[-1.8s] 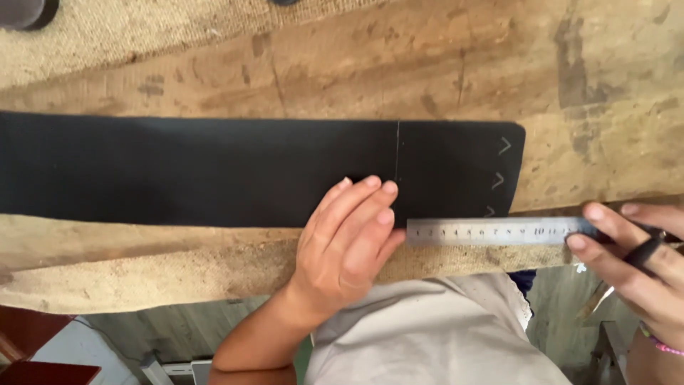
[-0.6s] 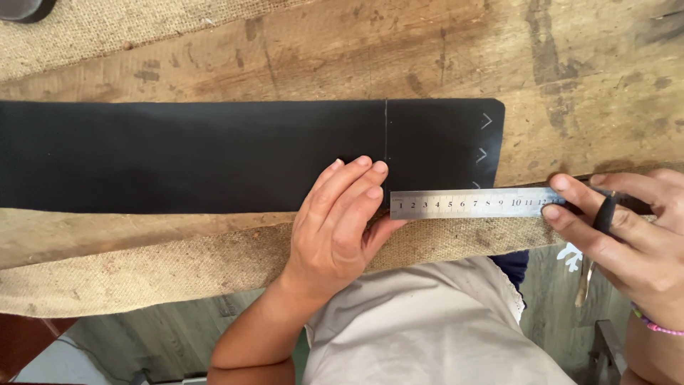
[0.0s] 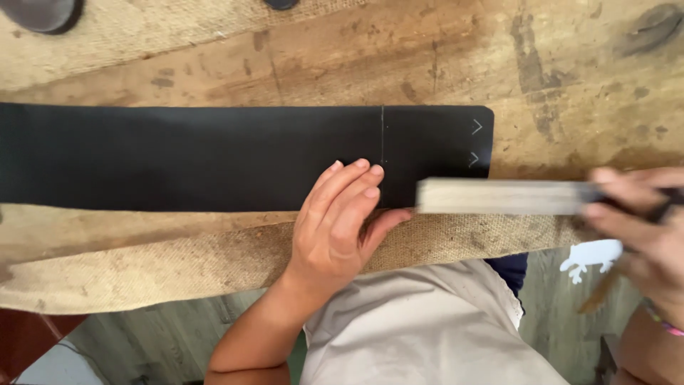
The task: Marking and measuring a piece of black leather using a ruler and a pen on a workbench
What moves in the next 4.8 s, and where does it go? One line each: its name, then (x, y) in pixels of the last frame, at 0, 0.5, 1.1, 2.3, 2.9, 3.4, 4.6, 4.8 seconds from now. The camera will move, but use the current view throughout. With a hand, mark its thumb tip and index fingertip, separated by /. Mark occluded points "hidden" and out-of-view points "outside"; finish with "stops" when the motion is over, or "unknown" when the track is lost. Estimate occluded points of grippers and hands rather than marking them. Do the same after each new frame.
steel ruler: (572, 197) (675, 120) (616, 80) (590, 70) (591, 70) (595, 68) (611, 32) (622, 23)
black and gold pen: (631, 251) outside (640, 131) (653, 121) (644, 132) (652, 126) outside (676, 3)
left hand: (406, 212)/(374, 198) (456, 208)/(437, 181) (512, 185)/(492, 140) (487, 169)/(465, 119) (486, 170)/(466, 116) (488, 171)/(466, 115) (486, 166)/(466, 111) (486, 163)/(468, 110)
right hand: (596, 215)/(587, 210) outside (637, 72)/(587, 92) (654, 95)/(600, 112) (652, 113)/(607, 110) (650, 103)/(613, 102) outside/(675, 99) (581, 38)/(571, 33)

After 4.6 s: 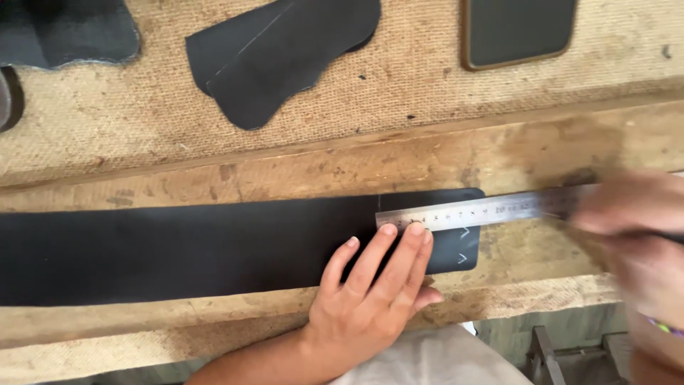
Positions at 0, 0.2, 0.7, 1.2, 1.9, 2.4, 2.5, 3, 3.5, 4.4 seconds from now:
steel ruler: (550, 202) (559, 201) (557, 204) (548, 208) (550, 207) (570, 213) (572, 213) (570, 219) (557, 234) (561, 231)
black and gold pen: (660, 235) (598, 207) (596, 220) (540, 243) (548, 227) (608, 213) (609, 211) (569, 258) (555, 272) (555, 271)
right hand: (625, 214)/(597, 227) (526, 210)/(519, 196) (502, 210)/(503, 204) (417, 233)/(417, 221) (415, 223)/(418, 219) (483, 205)/(485, 210) (490, 204)/(488, 208) (530, 235)/(544, 233) (525, 235)/(542, 252) (537, 226)/(543, 245)

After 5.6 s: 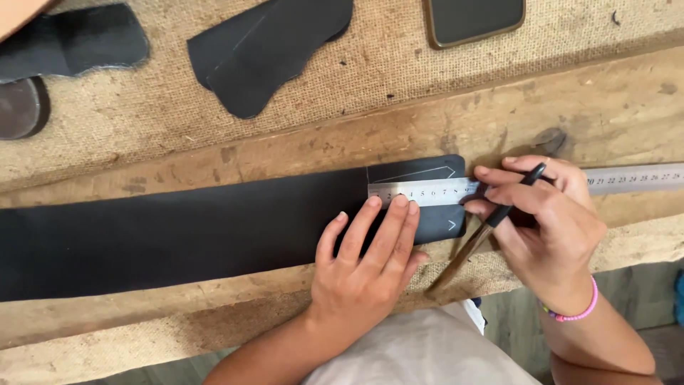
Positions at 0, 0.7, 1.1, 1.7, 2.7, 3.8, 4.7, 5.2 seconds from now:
steel ruler: (531, 184) (532, 186) (533, 188) (528, 189) (528, 196) (545, 220) (532, 193) (530, 189)
black and gold pen: (487, 227) (491, 231) (586, 222) (577, 199) (524, 197) (550, 253) (548, 233) (547, 230)
left hand: (426, 254)/(417, 209) (424, 252)/(416, 210) (423, 253)/(416, 211) (421, 254)/(414, 211) (421, 253)/(413, 212) (414, 279)/(415, 253) (430, 280)/(413, 231) (426, 275)/(412, 230)
right hand: (468, 201)/(494, 195) (469, 199)/(497, 205) (537, 206)/(504, 189) (516, 193)/(493, 174) (405, 192)/(402, 182) (518, 224)/(535, 231) (520, 197)/(539, 212) (521, 189)/(534, 211)

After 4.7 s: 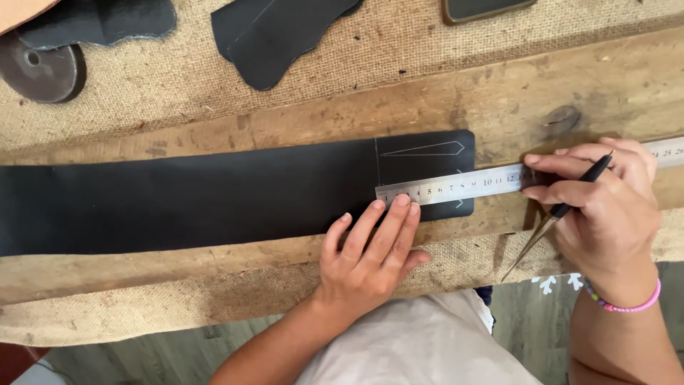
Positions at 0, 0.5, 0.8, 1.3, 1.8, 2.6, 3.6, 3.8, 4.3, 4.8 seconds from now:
steel ruler: (540, 173) (538, 170) (539, 170) (537, 166) (533, 165) (534, 164) (528, 167) (529, 171) (552, 170) (550, 202)
black and gold pen: (556, 216) (555, 215) (558, 213) (552, 210) (614, 206) (568, 183) (510, 209) (512, 204) (569, 213) (549, 246)
right hand: (528, 180)/(547, 195) (530, 173)/(543, 196) (529, 171)/(535, 200) (534, 166)/(540, 189) (593, 206)/(551, 176) (481, 177)/(483, 170) (386, 199)/(388, 190) (387, 201)/(389, 192) (520, 186)/(542, 171) (527, 202)/(532, 218)

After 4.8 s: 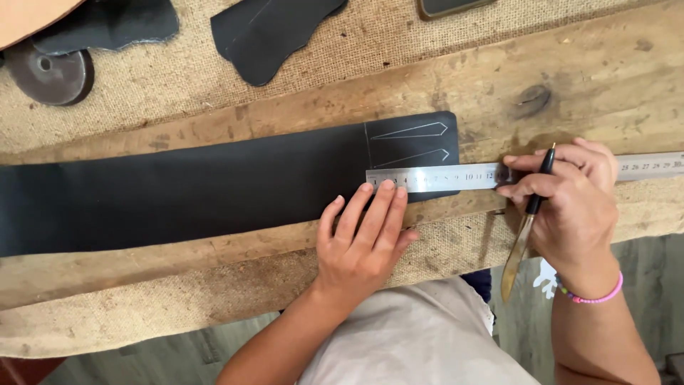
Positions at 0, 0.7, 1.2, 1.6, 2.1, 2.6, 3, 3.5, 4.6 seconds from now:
steel ruler: (524, 173) (519, 166) (521, 166) (513, 166) (508, 167) (509, 170) (519, 173) (520, 172) (508, 167)
black and gold pen: (529, 219) (527, 214) (573, 172) (552, 182) (517, 184) (542, 218) (537, 209) (538, 211) (591, 200)
left hand: (418, 234)/(404, 193) (417, 231)/(404, 191) (415, 231)/(403, 191) (413, 230)/(402, 191) (410, 229)/(401, 190) (408, 228)/(402, 191) (407, 238)/(401, 200) (404, 237)/(401, 212) (400, 232)/(401, 211)
right hand: (505, 179)/(512, 195) (511, 169)/(512, 187) (494, 158)/(494, 163) (466, 160)/(482, 169) (402, 165)/(414, 168) (476, 164)/(470, 152) (501, 184)/(524, 189) (503, 184)/(522, 192) (556, 188)/(532, 175)

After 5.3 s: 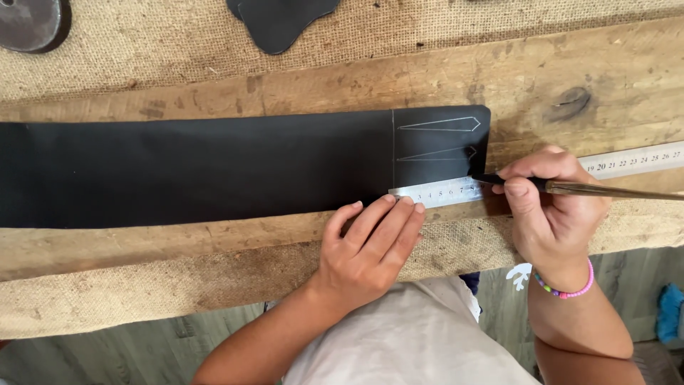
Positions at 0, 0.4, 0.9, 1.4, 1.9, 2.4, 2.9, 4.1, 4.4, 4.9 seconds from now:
steel ruler: (549, 175) (548, 176) (544, 181) (554, 202) (555, 201) (553, 198) (556, 199) (550, 201) (553, 205) (661, 181)
black and gold pen: (577, 188) (556, 209) (566, 201) (570, 234) (576, 234) (575, 234) (637, 245) (565, 232) (576, 245) (651, 228)
left hand: (421, 231)/(422, 211) (419, 229)/(422, 211) (416, 224)/(423, 211) (427, 238)/(428, 213) (430, 244)/(428, 216) (430, 238)/(428, 213) (428, 236)/(427, 212) (427, 237)/(426, 210) (423, 236)/(426, 212) (411, 263)/(422, 257)
right hand: (514, 178)/(512, 177) (444, 191)/(446, 187) (529, 200)/(549, 173) (536, 210)/(553, 216) (543, 208)/(557, 213) (538, 207)/(555, 215) (604, 242)/(544, 191) (443, 191)/(443, 195) (475, 200)/(459, 193) outside/(671, 195)

